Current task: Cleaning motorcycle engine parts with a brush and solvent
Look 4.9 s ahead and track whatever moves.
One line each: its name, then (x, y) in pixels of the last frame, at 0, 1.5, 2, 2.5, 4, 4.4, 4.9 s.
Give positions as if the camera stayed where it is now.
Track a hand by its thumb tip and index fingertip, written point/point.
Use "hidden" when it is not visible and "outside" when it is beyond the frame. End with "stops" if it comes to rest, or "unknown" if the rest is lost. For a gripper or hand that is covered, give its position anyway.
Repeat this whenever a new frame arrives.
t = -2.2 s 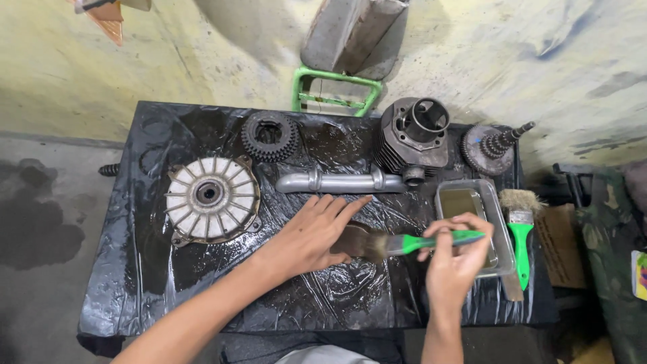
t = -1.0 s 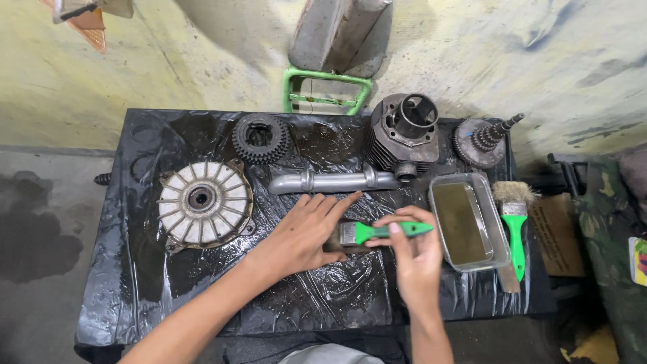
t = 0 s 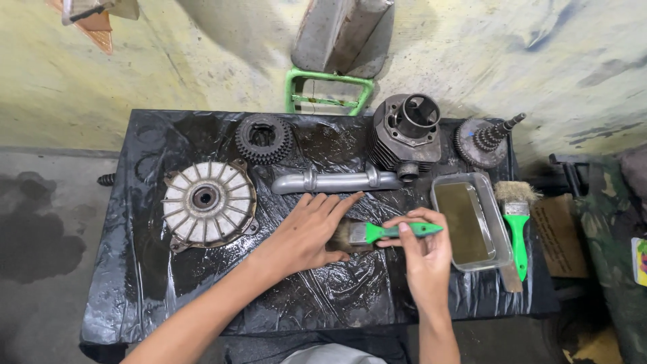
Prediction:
green-handled paintbrush: (384, 233) (392, 232) (393, 232) (421, 236) (382, 233) (421, 238) (417, 236)
right hand: (402, 225)/(408, 214) (411, 221)/(420, 211) (418, 221)/(427, 211) (446, 222)/(460, 215) (399, 227)/(406, 219) (444, 228)/(458, 221) (439, 227)/(453, 219)

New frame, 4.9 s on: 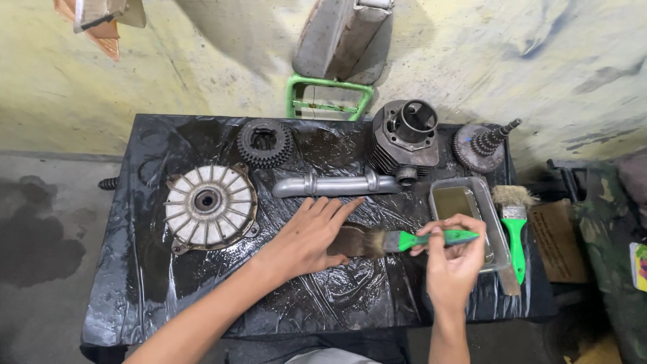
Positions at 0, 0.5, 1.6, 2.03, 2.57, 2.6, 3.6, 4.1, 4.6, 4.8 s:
green-handled paintbrush: (414, 240) (404, 239) (389, 236) (386, 239) (379, 244) (381, 245) (421, 255) (399, 252) (394, 255) (410, 254)
right hand: (436, 230)/(450, 223) (423, 229)/(437, 220) (408, 228)/(416, 219) (409, 234)/(419, 226) (394, 246)/(408, 241) (393, 247)/(407, 242) (440, 246)/(457, 241) (423, 248)/(435, 236) (412, 252)/(423, 240) (432, 252)/(445, 244)

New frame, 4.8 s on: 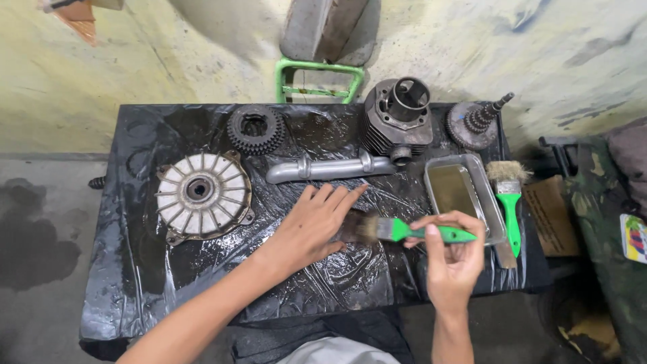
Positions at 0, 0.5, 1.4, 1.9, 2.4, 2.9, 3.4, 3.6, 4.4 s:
green-handled paintbrush: (409, 231) (390, 230) (394, 243) (394, 243) (444, 250) (445, 253) (442, 254) (436, 248) (388, 225)
left hand: (344, 248)/(362, 184) (347, 247)/(364, 182) (340, 218)/(364, 203) (340, 219)/(365, 205) (344, 226)/(362, 197) (341, 239)/(365, 191) (343, 254)/(364, 199) (345, 248)/(351, 189) (332, 249)/(359, 189)
right hand: (431, 227)/(443, 219) (410, 227)/(421, 217) (413, 240)/(422, 235) (413, 245)/(424, 240) (467, 244)/(481, 242) (468, 247)/(480, 245) (463, 247)/(477, 247) (458, 241)/(471, 238) (409, 217)/(420, 206)

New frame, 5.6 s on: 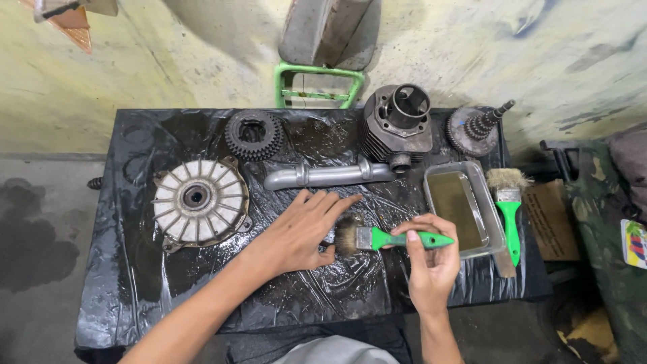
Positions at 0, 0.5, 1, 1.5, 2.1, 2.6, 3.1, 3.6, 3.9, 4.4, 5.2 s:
left hand: (333, 253)/(357, 194) (324, 250)/(357, 194) (324, 251)/(356, 193) (325, 251)/(355, 193) (325, 250)/(357, 193) (328, 259)/(360, 187) (326, 244)/(357, 180) (230, 105)/(212, 78) outside outside (19, 194)/outside
right hand: (412, 232)/(418, 221) (405, 227)/(413, 213) (406, 223)/(415, 214) (424, 224)/(436, 215) (425, 225)/(433, 215) (422, 226)/(430, 214) (418, 218)/(424, 210) (410, 218)/(414, 209) (415, 212)/(419, 205) (406, 221)/(411, 211) (422, 215)/(430, 205)

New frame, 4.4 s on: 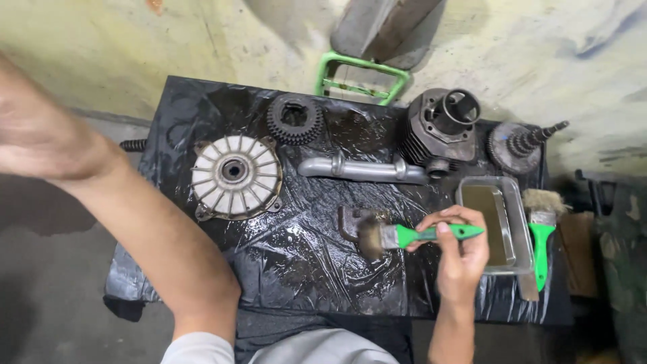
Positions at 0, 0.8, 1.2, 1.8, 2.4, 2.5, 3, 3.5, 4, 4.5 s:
green-handled paintbrush: (414, 236) (431, 235) (432, 227) (427, 226) (417, 225) (409, 230) (409, 229) (415, 211) (475, 233) (433, 240)
small dark metal plate: (362, 223) (362, 223) (362, 223) (362, 223) (362, 223) (362, 223) (362, 223) (362, 223) (362, 223) (382, 232)
left hand: (41, 100)/outside (109, 136)/(1, 2) (136, 160)/(77, 33) (331, 103)/(402, 102) (158, 81)/(269, 93) (145, 59)/(244, 74) (150, 109)/(190, 115) (83, 199)/(220, 203) (369, 202)/(393, 199) (370, 219)/(367, 212)
right hand: (440, 225)/(446, 216) (458, 221)/(467, 213) (457, 217)/(467, 208) (454, 218)/(461, 207) (444, 216)/(451, 205) (431, 220)/(434, 208) (429, 214)/(436, 203) (440, 200)/(451, 189) (507, 223)/(519, 224) (461, 234)/(469, 225)

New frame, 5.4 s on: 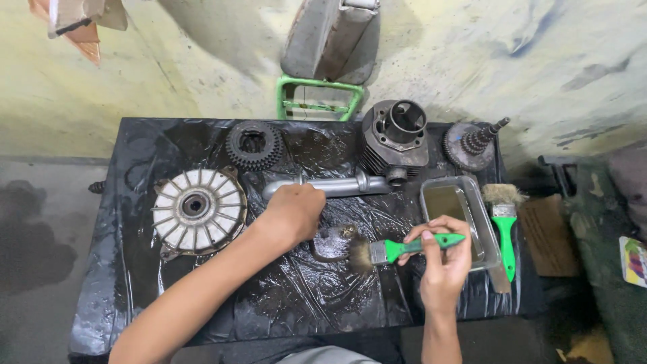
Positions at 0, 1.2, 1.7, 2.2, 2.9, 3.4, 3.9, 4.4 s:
green-handled paintbrush: (402, 248) (397, 237) (403, 246) (383, 226) (387, 232) (388, 246) (369, 251) (381, 252)
left hand: (304, 219)/(307, 213) (307, 216)/(311, 207) (306, 217)/(311, 210) (299, 228)/(299, 215) (301, 226)/(303, 216) (304, 224)/(310, 220) (305, 225)/(310, 221) (310, 240)/(309, 222)
right hand: (426, 232)/(435, 225) (425, 223)/(435, 218) (426, 234)/(436, 225) (401, 223)/(409, 217) (403, 229)/(411, 221) (407, 239)/(419, 227) (386, 244)/(394, 226) (401, 239)/(411, 227)

